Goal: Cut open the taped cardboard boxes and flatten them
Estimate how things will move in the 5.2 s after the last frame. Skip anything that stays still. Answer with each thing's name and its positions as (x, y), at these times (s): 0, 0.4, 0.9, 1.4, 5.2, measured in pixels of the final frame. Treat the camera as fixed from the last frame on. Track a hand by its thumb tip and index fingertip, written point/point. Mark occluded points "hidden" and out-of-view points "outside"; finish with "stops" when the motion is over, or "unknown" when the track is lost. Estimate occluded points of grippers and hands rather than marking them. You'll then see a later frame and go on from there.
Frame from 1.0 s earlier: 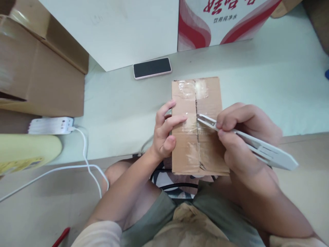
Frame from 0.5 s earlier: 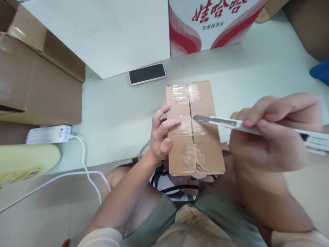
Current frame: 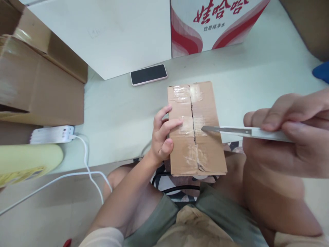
small taped cardboard box: (196, 128) (193, 130) (194, 130) (195, 130) (173, 101)
white utility knife: (270, 134) (261, 138) (280, 112) (255, 115) hidden
left hand: (169, 142)/(181, 123) (169, 142)/(180, 123) (169, 142)/(181, 123) (170, 142)/(181, 123) (142, 116)/(141, 113)
right hand: (282, 108)/(286, 126) (267, 122)/(287, 132) (317, 111)/(321, 106) (243, 105)/(237, 111) (194, 124)/(212, 81)

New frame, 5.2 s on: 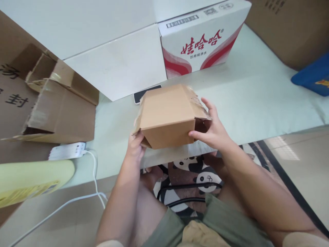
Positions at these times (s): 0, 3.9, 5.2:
small taped cardboard box: (169, 115) (157, 110) hidden
left hand: (144, 130)/(143, 127) (123, 119)/(126, 116) (118, 118)/(125, 118)
right hand: (187, 134)/(199, 97) (187, 131)/(191, 128) (249, 52)/(255, 44)

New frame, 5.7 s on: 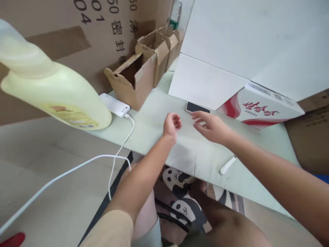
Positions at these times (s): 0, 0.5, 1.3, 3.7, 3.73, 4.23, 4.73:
white utility knife: (228, 165) (228, 165) hidden (241, 151) (240, 152) (234, 154) (235, 155)
small open-topped cardboard box: (133, 79) (136, 80) (201, 141) (187, 109) stops
left hand: (175, 112)/(177, 118) (149, 107)/(151, 113) (190, 120)/(191, 103) (188, 116)/(189, 118) stops
right hand: (194, 125)/(189, 118) (145, 95)/(144, 88) (243, 164)/(242, 146) (240, 154)/(237, 144) (240, 154)/(235, 144) (235, 157)/(226, 145) (235, 159)/(225, 145)

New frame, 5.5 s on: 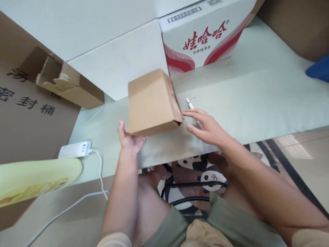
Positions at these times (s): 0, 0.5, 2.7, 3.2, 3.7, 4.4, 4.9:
small open-topped cardboard box: (153, 103) (169, 110) (154, 124) (197, 85) outside (123, 79) hidden
left hand: (122, 120)/(137, 117) (149, 139)/(149, 126) unknown
right hand: (187, 125)/(182, 117) (186, 126)/(183, 113) (206, 109)/(197, 115) (231, 109)/(237, 110) outside (118, 109)/(113, 107) (79, 104)/(76, 102)

